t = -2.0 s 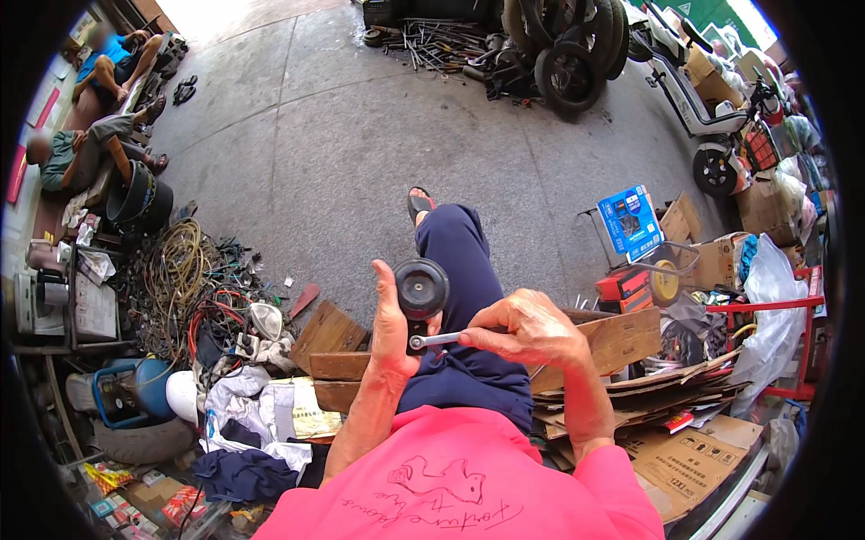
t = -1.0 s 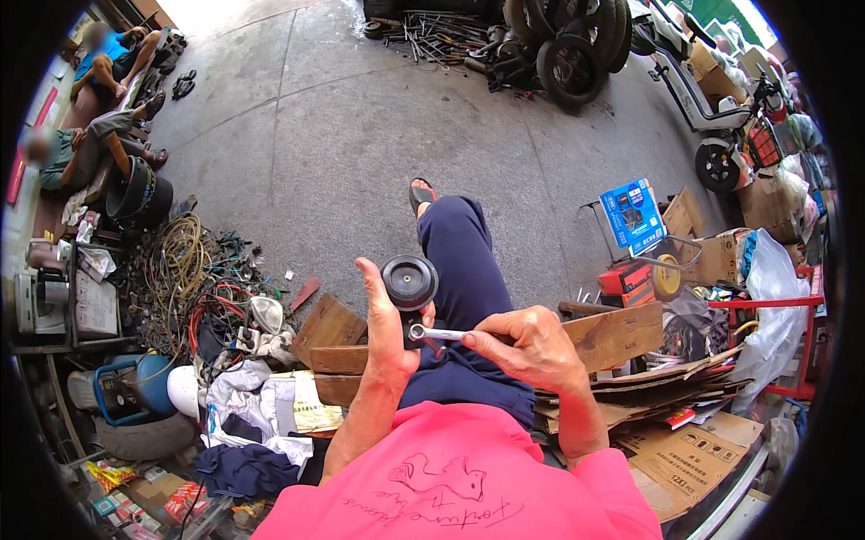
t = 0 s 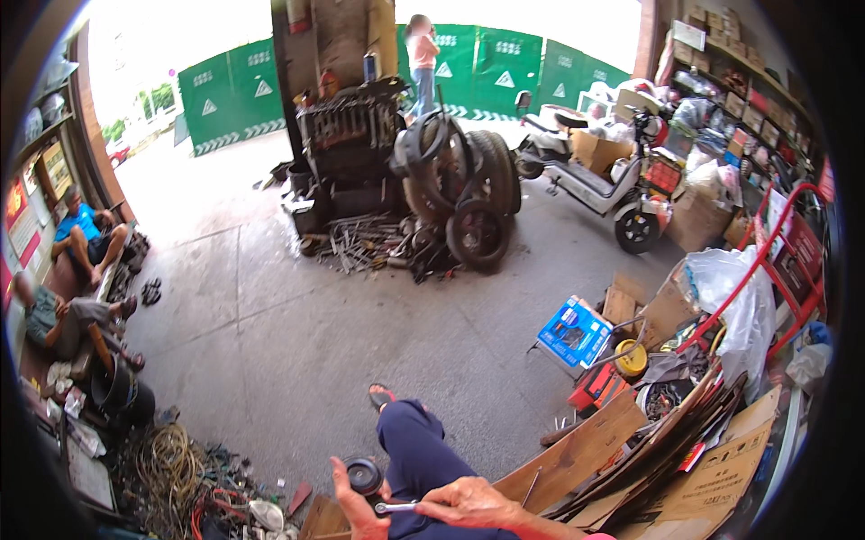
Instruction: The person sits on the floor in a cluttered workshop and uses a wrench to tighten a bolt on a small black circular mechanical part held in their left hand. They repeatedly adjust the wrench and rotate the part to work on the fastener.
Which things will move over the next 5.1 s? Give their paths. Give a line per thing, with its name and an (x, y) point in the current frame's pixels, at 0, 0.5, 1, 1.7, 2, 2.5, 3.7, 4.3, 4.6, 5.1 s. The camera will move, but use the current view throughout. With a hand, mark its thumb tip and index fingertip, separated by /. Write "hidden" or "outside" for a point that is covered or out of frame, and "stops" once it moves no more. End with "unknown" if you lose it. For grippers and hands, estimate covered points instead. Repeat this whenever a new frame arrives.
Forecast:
round black horn with bracket: (362, 475) (374, 478) (366, 478) (374, 468) (377, 468) (375, 470) (358, 474) (338, 477) (339, 472) (387, 475)
silver combination wrench: (408, 506) (406, 509) (405, 508) (424, 498) (420, 497) (412, 500) (417, 496) (399, 520) (398, 517) (430, 505)
small open-end wrench: hidden hidden hidden (405, 509) hidden hidden hidden hidden (386, 488) (404, 524)
left hand: (332, 460)/(371, 470) (343, 457)/(378, 475) (333, 461)/(374, 472) (329, 451)/(391, 460) (332, 453)/(392, 462) (335, 454)/(390, 463) (316, 467)/(367, 469) (301, 487)/(332, 465) (301, 473)/(345, 462) (349, 453)/(402, 465)
right hand: (418, 508)/(425, 506) (427, 507)/(433, 510) (424, 507)/(432, 508) (436, 498)/(442, 498) (431, 495)/(440, 496) (423, 499)/(439, 497) (435, 502)/(436, 510) (410, 529)/outside (408, 524)/(407, 538) (443, 505)/(444, 503)

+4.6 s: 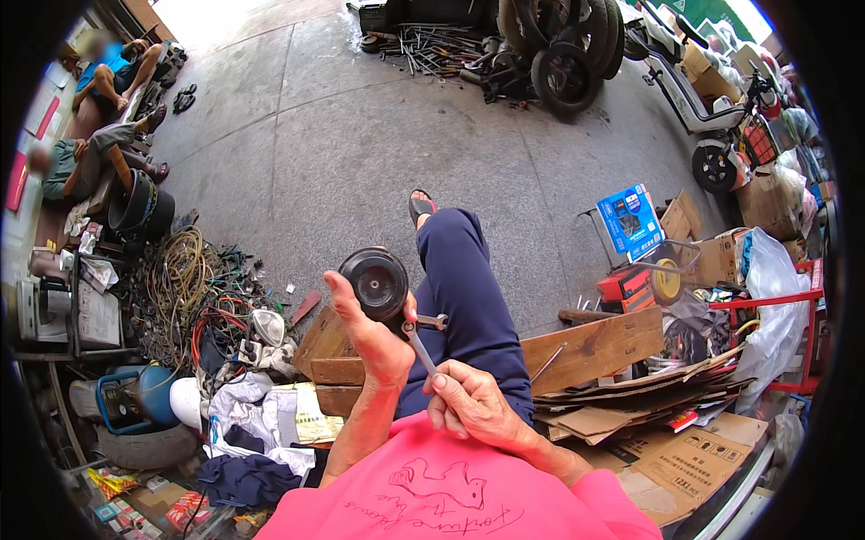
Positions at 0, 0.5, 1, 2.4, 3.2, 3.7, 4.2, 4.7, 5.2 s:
round black horn with bracket: (373, 285) (430, 300) (374, 283) (400, 286) stops
silver combination wrench: (427, 362) (469, 355) (432, 359) (446, 303) (475, 301) (448, 343) (495, 320) (457, 340) (483, 330)
small open-end wrench: (430, 320) (431, 373) (431, 317) hidden (428, 351) (425, 353) (423, 354) (416, 353) (409, 352)
left hand: (321, 278)/(384, 270) (390, 260)/(451, 291) (320, 278)/(386, 262) (348, 278)/(411, 275) (434, 301)/(419, 291) (432, 298)/(419, 285) (436, 309)/(426, 294) (432, 297)/(420, 289) (429, 315)/(423, 298)
right hand: (437, 376)/(427, 393) (486, 360)/(484, 357) (451, 369)/(439, 387) (440, 327)/(448, 313) (481, 326)/(475, 331) (452, 355)/(433, 363) (513, 331)/(508, 347) (465, 351)/(450, 365) (502, 338)/(498, 343)

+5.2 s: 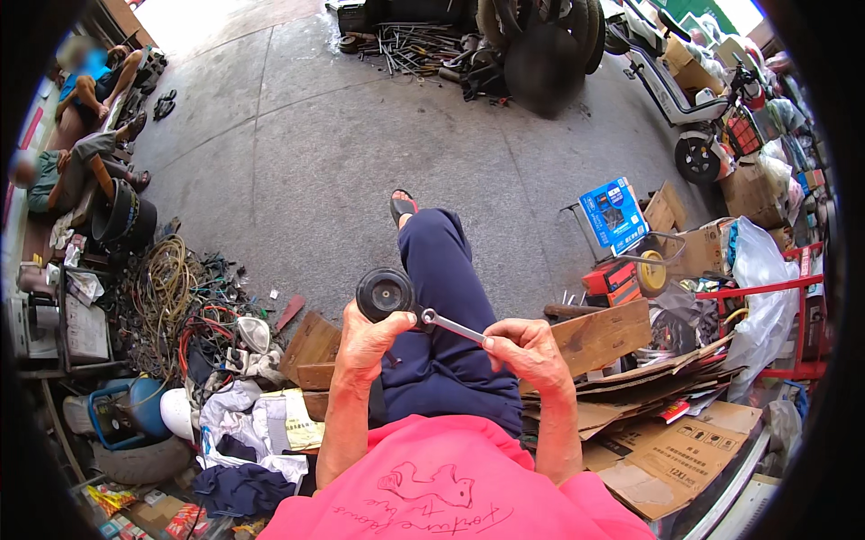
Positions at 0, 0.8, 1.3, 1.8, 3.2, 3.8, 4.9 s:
round black horn with bracket: (385, 294) (382, 292) (383, 289) (383, 293) (369, 288) (390, 298) (365, 297)
silver combination wrench: (466, 332) (442, 347) (459, 335) (432, 352) (489, 328) (446, 310) (440, 357)
left hand: (411, 319)/(403, 302) (409, 312)/(400, 296) (413, 310)/(403, 294) (413, 310)/(403, 297) (407, 313)/(395, 295) (429, 319)/(414, 298) (407, 313)/(390, 296)
right hand: (486, 339)/(482, 344) (446, 364)/(442, 370) (470, 348)/(462, 360) (434, 360)/(421, 372) (490, 347)/(488, 341) (447, 325)/(454, 309) (443, 372)/(426, 385)

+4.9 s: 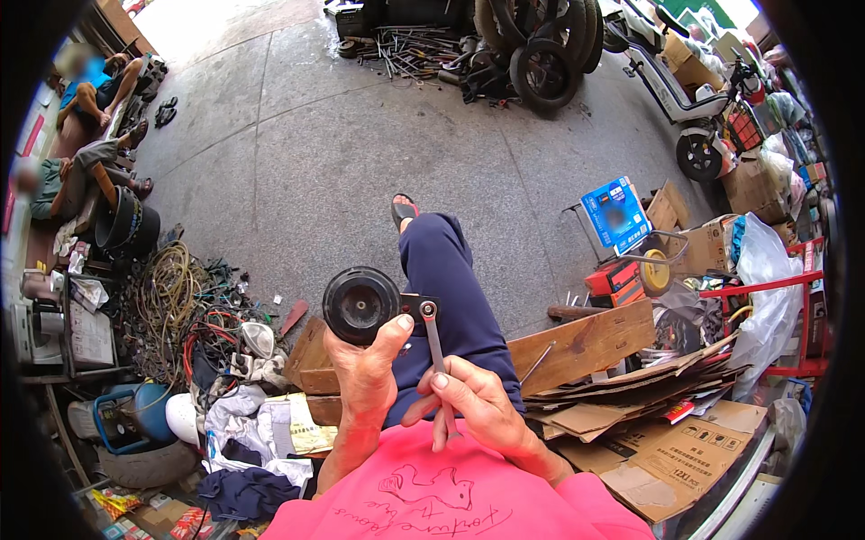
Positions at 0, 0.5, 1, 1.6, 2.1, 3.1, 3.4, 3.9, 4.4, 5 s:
round black horn with bracket: (362, 304) (375, 305) (373, 306) (371, 308) (365, 307) (380, 311) (399, 321) (387, 309) (401, 323) (386, 316)
silver combination wrench: (438, 362) (472, 352) (449, 365) (436, 371) (413, 365) (449, 361) (471, 370) (452, 368) (469, 369) (437, 374)
left hand: (404, 319)/(388, 302) (410, 328)/(399, 305) (413, 323)/(399, 303) (412, 325)/(395, 302) (402, 323)/(388, 304) (417, 332)/(403, 308) (426, 346)/(417, 313) (425, 327)/(409, 303) (423, 350)/(415, 313) (424, 329)/(410, 310)
right hand: (441, 377)/(425, 390) (483, 364)/(474, 366) (452, 372)/(443, 386) (437, 370)/(422, 381) (412, 367)/(399, 376) (451, 370)/(439, 376) (481, 378)/(477, 383) (455, 367)/(442, 378) (477, 375)/(476, 380) (440, 370)/(422, 381)

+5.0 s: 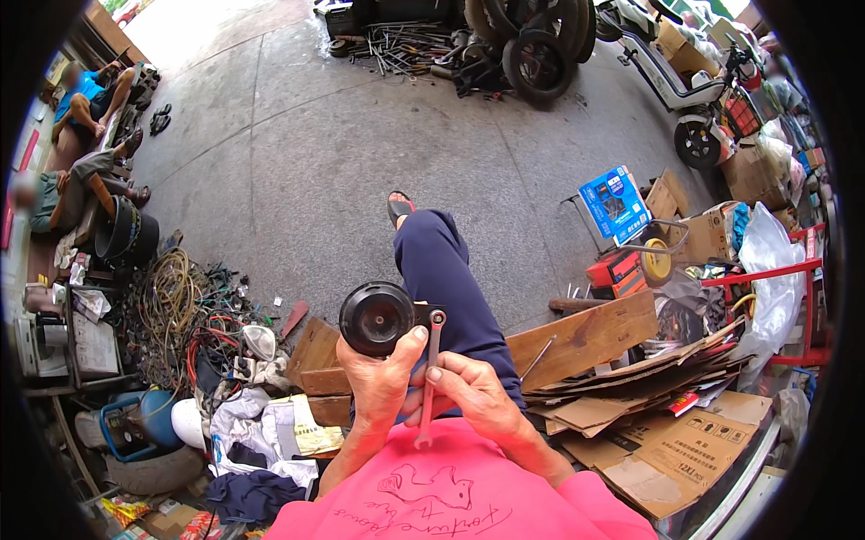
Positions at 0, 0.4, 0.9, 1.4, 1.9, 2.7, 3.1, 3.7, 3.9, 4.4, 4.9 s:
round black horn with bracket: (377, 317) (386, 321) (371, 307) (397, 329) (375, 309) (368, 306) (377, 316) (368, 305) (364, 308) (368, 313) (381, 314)
silver combination wrench: (431, 374) (464, 369) (453, 360) (461, 378) (453, 356) (469, 353) (439, 367) (474, 351) (458, 346) (434, 365) (468, 355)
left hand: (416, 329)/(401, 311) (413, 347)/(403, 313) (411, 325)/(396, 305) (413, 354)/(410, 318) (414, 326)/(400, 307) (407, 324)/(397, 308) (417, 326)/(402, 307) (408, 326)/(398, 305) (401, 322)/(389, 304) (408, 324)/(391, 305) (412, 339)/(405, 315)
right hand: (434, 370)/(417, 381) (475, 375)/(471, 382) (456, 363)/(448, 376) (473, 381)/(472, 384) (458, 363)/(453, 372) (475, 360)/(465, 366) (443, 365)/(425, 377) (483, 358)/(477, 361) (462, 354)/(452, 358) (439, 361)/(424, 373) (477, 358)/(475, 361)

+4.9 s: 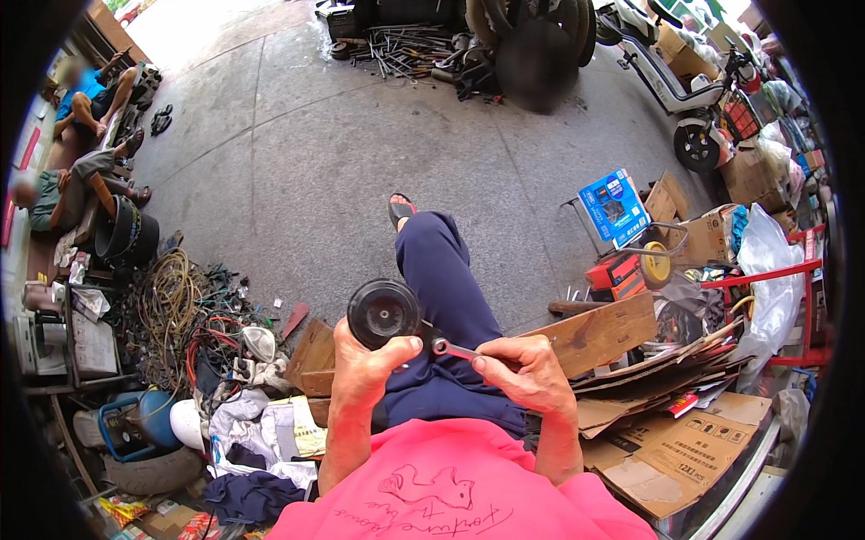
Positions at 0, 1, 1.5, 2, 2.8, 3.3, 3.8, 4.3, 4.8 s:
silver combination wrench: (470, 355) (472, 360) (456, 359) (449, 352) (445, 372) (462, 353) (465, 351) (450, 359) (474, 353)
left hand: (415, 338)/(408, 314) (418, 347)/(413, 322) (421, 330)/(407, 311) (412, 336)/(400, 313) (421, 334)/(406, 317) (408, 339)/(399, 319) (406, 329)/(391, 308) (409, 338)/(398, 318) (417, 337)/(405, 313)
right hand: (479, 358)/(476, 361) (475, 365)/(477, 362) (452, 361)/(445, 371) (450, 360)/(445, 371) (445, 364)/(429, 381) (464, 358)/(457, 364) (465, 356)/(458, 363) (454, 367)/(448, 375) (479, 360)/(472, 363)

